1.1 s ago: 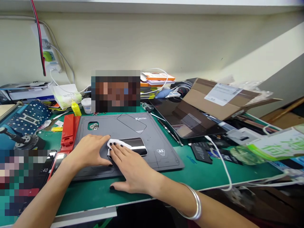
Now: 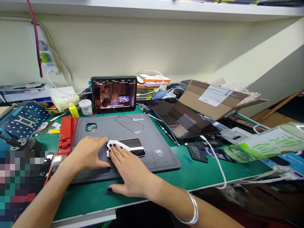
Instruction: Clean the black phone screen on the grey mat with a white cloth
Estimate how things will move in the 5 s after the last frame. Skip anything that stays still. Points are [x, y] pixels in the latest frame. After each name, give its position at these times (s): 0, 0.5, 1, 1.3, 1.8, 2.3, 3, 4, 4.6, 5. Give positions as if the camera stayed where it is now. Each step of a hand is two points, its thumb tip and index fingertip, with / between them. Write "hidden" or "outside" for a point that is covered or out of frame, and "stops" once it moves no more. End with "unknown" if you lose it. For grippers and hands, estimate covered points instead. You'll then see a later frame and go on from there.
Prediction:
white cleaning cloth: [116, 145] [114, 144] [115, 148] [114, 144] [114, 146] [122, 142] [120, 142] [139, 144] [126, 140] [113, 143]
left hand: [107, 164]/[108, 142] [106, 163]/[107, 143] [107, 161]/[108, 143] [106, 162]/[107, 143] [106, 163]/[108, 143] [107, 164]/[107, 141] [106, 164]/[107, 141] [108, 162]/[107, 144] [107, 159]/[106, 143] [104, 158]/[107, 142]
right hand: [108, 187]/[108, 152] [106, 186]/[107, 152] [108, 194]/[107, 156] [112, 183]/[107, 154] [110, 193]/[107, 156] [111, 183]/[112, 148] [113, 182]/[112, 147] [131, 184]/[132, 150] [114, 181]/[118, 145] [100, 194]/[106, 149]

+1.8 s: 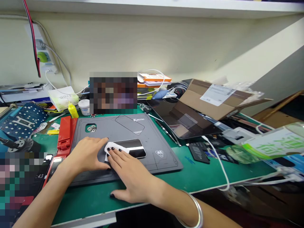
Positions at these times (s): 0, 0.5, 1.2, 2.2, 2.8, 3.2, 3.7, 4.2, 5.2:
white cleaning cloth: [114, 148] [122, 143] [119, 143] [139, 145] [126, 140] [112, 144] [115, 150] [113, 146] [114, 146]
right hand: [110, 196]/[107, 157] [111, 186]/[112, 149] [113, 184]/[112, 148] [132, 186]/[132, 151] [114, 184]/[118, 146] [100, 197]/[106, 151] [103, 210]/[106, 159] [102, 199]/[105, 154] [109, 202]/[108, 154]

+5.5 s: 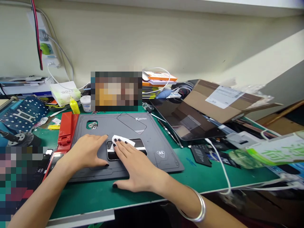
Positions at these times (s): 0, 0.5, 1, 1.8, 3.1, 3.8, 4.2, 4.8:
white cleaning cloth: [122, 140] [131, 145] [160, 147] [170, 160] stops
clear glass screen protector: [132, 123] [132, 123] [132, 123] [131, 122] [134, 122] [128, 148] stops
left hand: [105, 161]/[107, 140] [105, 162]/[108, 140] [106, 161]/[107, 141] [106, 162]/[107, 139] [106, 161]/[107, 137] [112, 159]/[109, 139] stops
right hand: [112, 193]/[112, 150] [121, 191]/[121, 150] [153, 155]/[160, 140] [139, 130]/[139, 122] [141, 129]/[141, 118] [142, 152]/[130, 142] [143, 154]/[131, 146] [143, 156]/[131, 149]

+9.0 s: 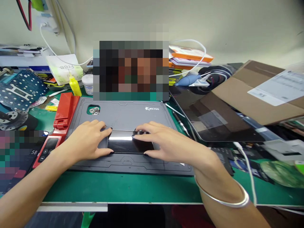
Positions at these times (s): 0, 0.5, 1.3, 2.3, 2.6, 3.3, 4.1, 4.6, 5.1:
white cleaning cloth: [182, 164] [182, 164] [182, 164] [182, 164] [176, 146] [196, 139] [115, 141] [106, 137] [120, 138]
left hand: [110, 150]/[110, 133] [110, 149]/[110, 133] [109, 148]/[110, 131] [109, 146]/[109, 130] [109, 146]/[109, 130] [107, 149]/[108, 129] [106, 153]/[109, 129] [103, 149]/[109, 125] [106, 152]/[111, 125]
right hand: [146, 150]/[134, 143] [147, 150]/[134, 142] [147, 149]/[135, 142] [171, 138]/[162, 124] [183, 148]/[175, 148] [201, 132]/[195, 134] [107, 184]/[114, 145] [97, 180]/[106, 139] [107, 184]/[119, 139]

